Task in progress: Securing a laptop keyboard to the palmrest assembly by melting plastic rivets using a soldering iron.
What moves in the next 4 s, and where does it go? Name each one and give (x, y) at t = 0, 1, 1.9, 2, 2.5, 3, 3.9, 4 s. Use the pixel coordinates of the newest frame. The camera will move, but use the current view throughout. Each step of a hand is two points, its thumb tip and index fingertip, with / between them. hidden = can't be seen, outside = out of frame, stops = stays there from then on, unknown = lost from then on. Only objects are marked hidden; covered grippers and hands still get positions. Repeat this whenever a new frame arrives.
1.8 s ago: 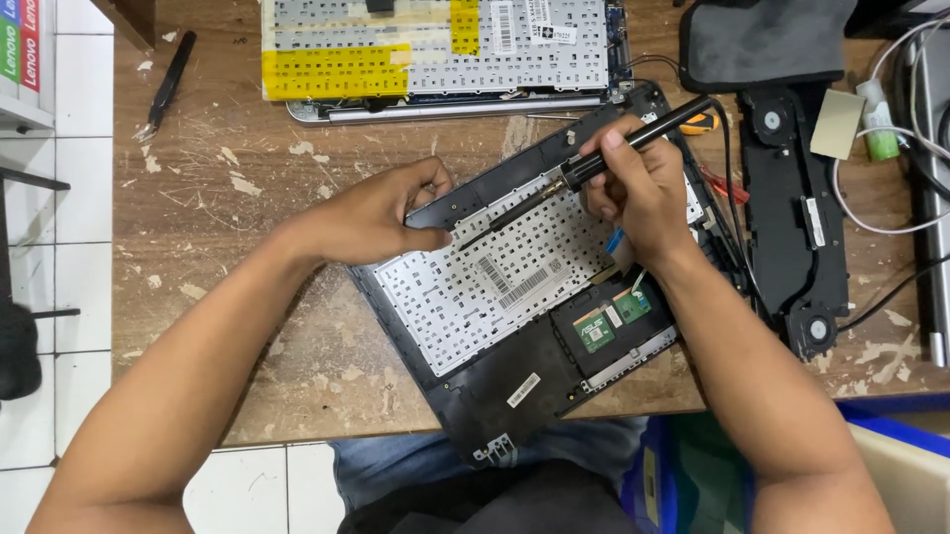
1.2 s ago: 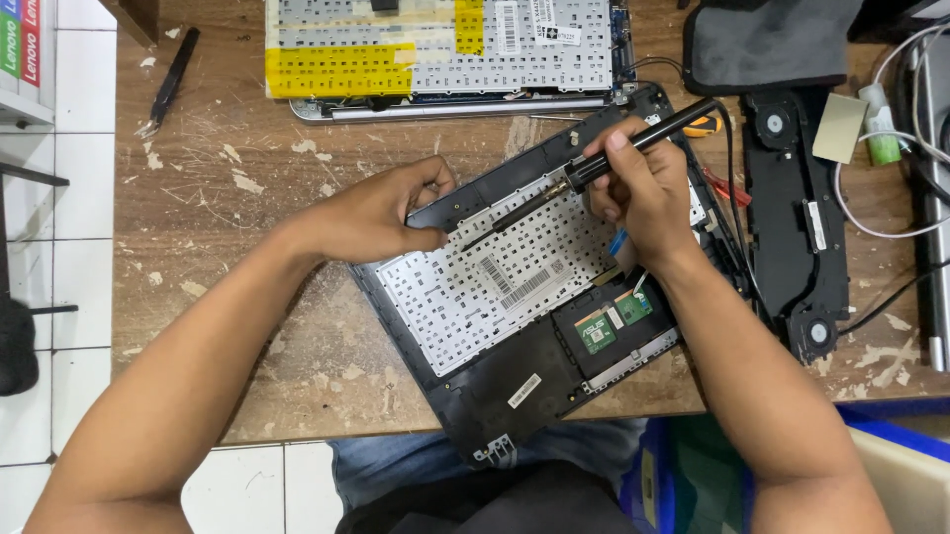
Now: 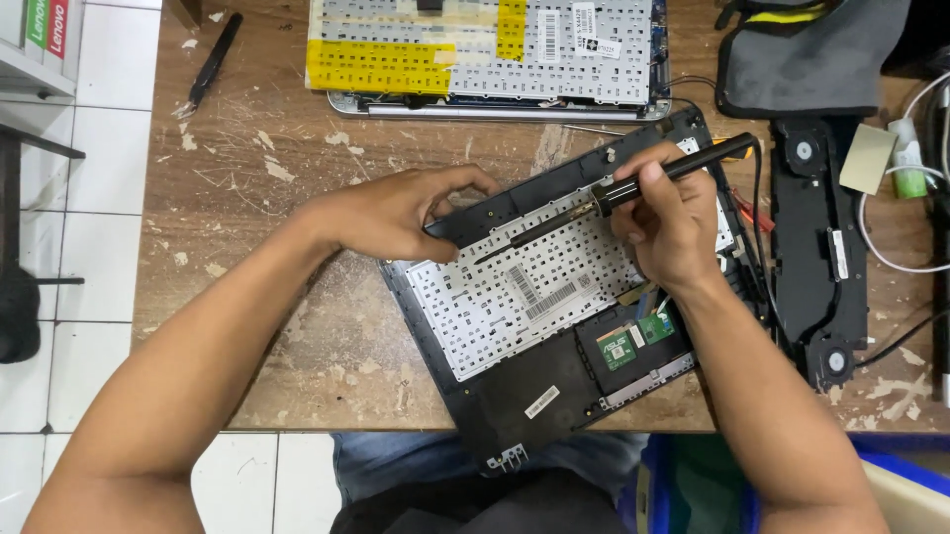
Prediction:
black soldering iron: (612, 196) (613, 198) (612, 202) (609, 205) (586, 204) stops
black laptop palmrest with silver keyboard backplate: (572, 289) (551, 304) (517, 316) (514, 318) (512, 318) (515, 314) (521, 308) (522, 308)
left hand: (449, 250)/(494, 200) (418, 247)/(478, 192) (380, 247)/(455, 191) (376, 244)/(448, 192) (389, 251)/(453, 194) (389, 247)/(447, 195) (389, 245)/(434, 195) (388, 244)/(431, 196)
right hand: (648, 169)/(617, 177) (657, 169)/(625, 176) (659, 177)/(626, 184) (657, 178)/(623, 185) (626, 179)/(598, 182) stops

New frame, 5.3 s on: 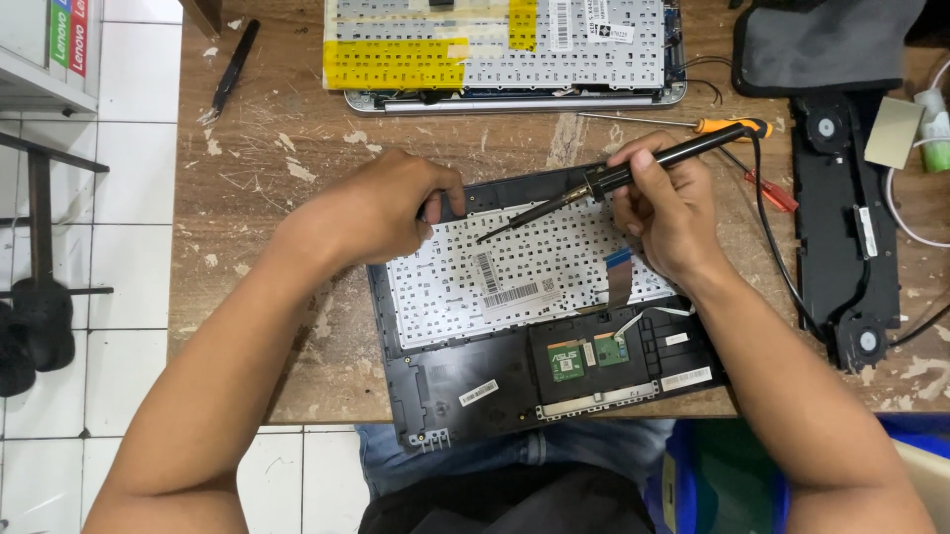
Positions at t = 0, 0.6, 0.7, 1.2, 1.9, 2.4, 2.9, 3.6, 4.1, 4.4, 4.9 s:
left hand: (407, 235)/(443, 219) (403, 239)/(449, 222) (402, 240)/(447, 223) (404, 237)/(441, 222) (405, 238)/(443, 235) (408, 236)/(444, 236) (412, 243)/(439, 239) (434, 237)/(448, 233) (428, 235)/(446, 233) (420, 236)/(443, 231) (421, 240)/(442, 239)

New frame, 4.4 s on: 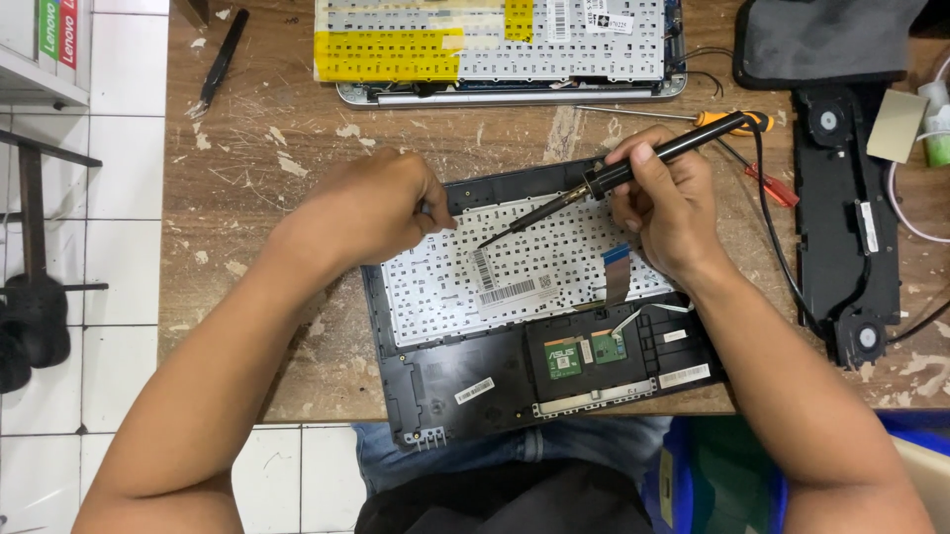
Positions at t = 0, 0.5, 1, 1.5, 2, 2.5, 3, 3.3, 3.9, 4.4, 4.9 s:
black soldering iron: (606, 179) (605, 180) (605, 179) (606, 180) (603, 180) (604, 182) (605, 179) (626, 168) (617, 172) (645, 164) (664, 151)
black laptop palmrest with silver keyboard backplate: (542, 295) (541, 296) (541, 295) (542, 296) (541, 295) (541, 295) (540, 294) (551, 282) (553, 274) (564, 271) (583, 263)
left hand: (414, 232)/(438, 227) (415, 236)/(437, 235) (416, 253)/(432, 242) (413, 261)/(431, 238) (413, 262)/(422, 237) (410, 262)/(373, 235) (415, 267)/(354, 197) (412, 246)/(364, 183) (402, 214)/(380, 195) (406, 179)/(393, 168) (470, 156)/(457, 145)
right hand: (644, 148)/(612, 159) (643, 145)/(611, 160) (645, 145)/(613, 157) (642, 147)/(610, 159) (642, 147)/(610, 159) (643, 148)/(610, 160) (644, 149)/(614, 161) (670, 135)/(636, 146) (658, 140)/(625, 152) (690, 130)/(652, 140) (719, 120)/(680, 127)

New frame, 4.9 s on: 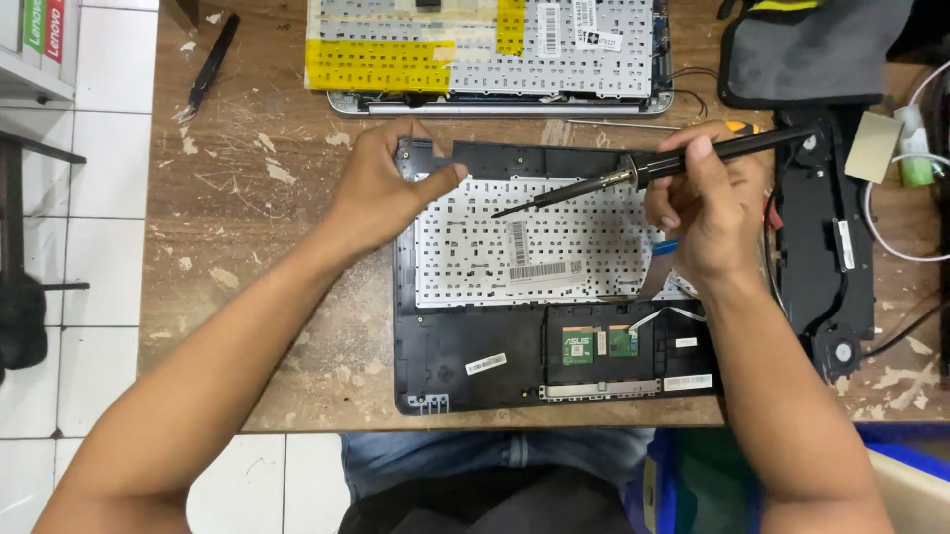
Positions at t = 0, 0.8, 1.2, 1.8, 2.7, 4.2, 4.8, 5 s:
black soldering iron: (650, 169) (606, 178) (594, 181) (630, 147) (614, 172) (609, 179) (603, 186) (599, 190)
left hand: (460, 169)/(447, 159) (425, 184)/(455, 151) (413, 199)/(424, 213) (417, 208)/(427, 204) (417, 207)/(425, 201) (418, 231)/(406, 156) (410, 232)/(406, 161) (410, 233)/(407, 162)
right hand: (704, 141)/(666, 146) (646, 166)/(625, 169) (642, 171)/(611, 162) (678, 133)/(643, 124) (657, 157)/(624, 155) (653, 159)/(622, 158) (647, 167)/(616, 164) (641, 170)/(611, 167)

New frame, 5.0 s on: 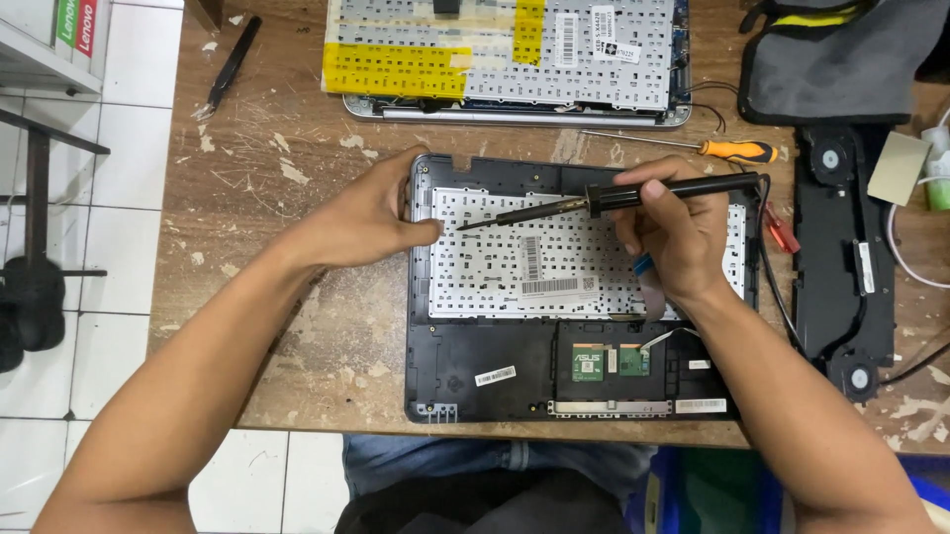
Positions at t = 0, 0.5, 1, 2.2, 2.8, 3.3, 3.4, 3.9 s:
black soldering iron: (607, 200) (600, 203) (600, 204) (600, 217) (597, 218) stops
right hand: (651, 183)/(621, 178) (642, 187)/(614, 182) (638, 189)/(611, 185) (638, 201)/(613, 197) stops

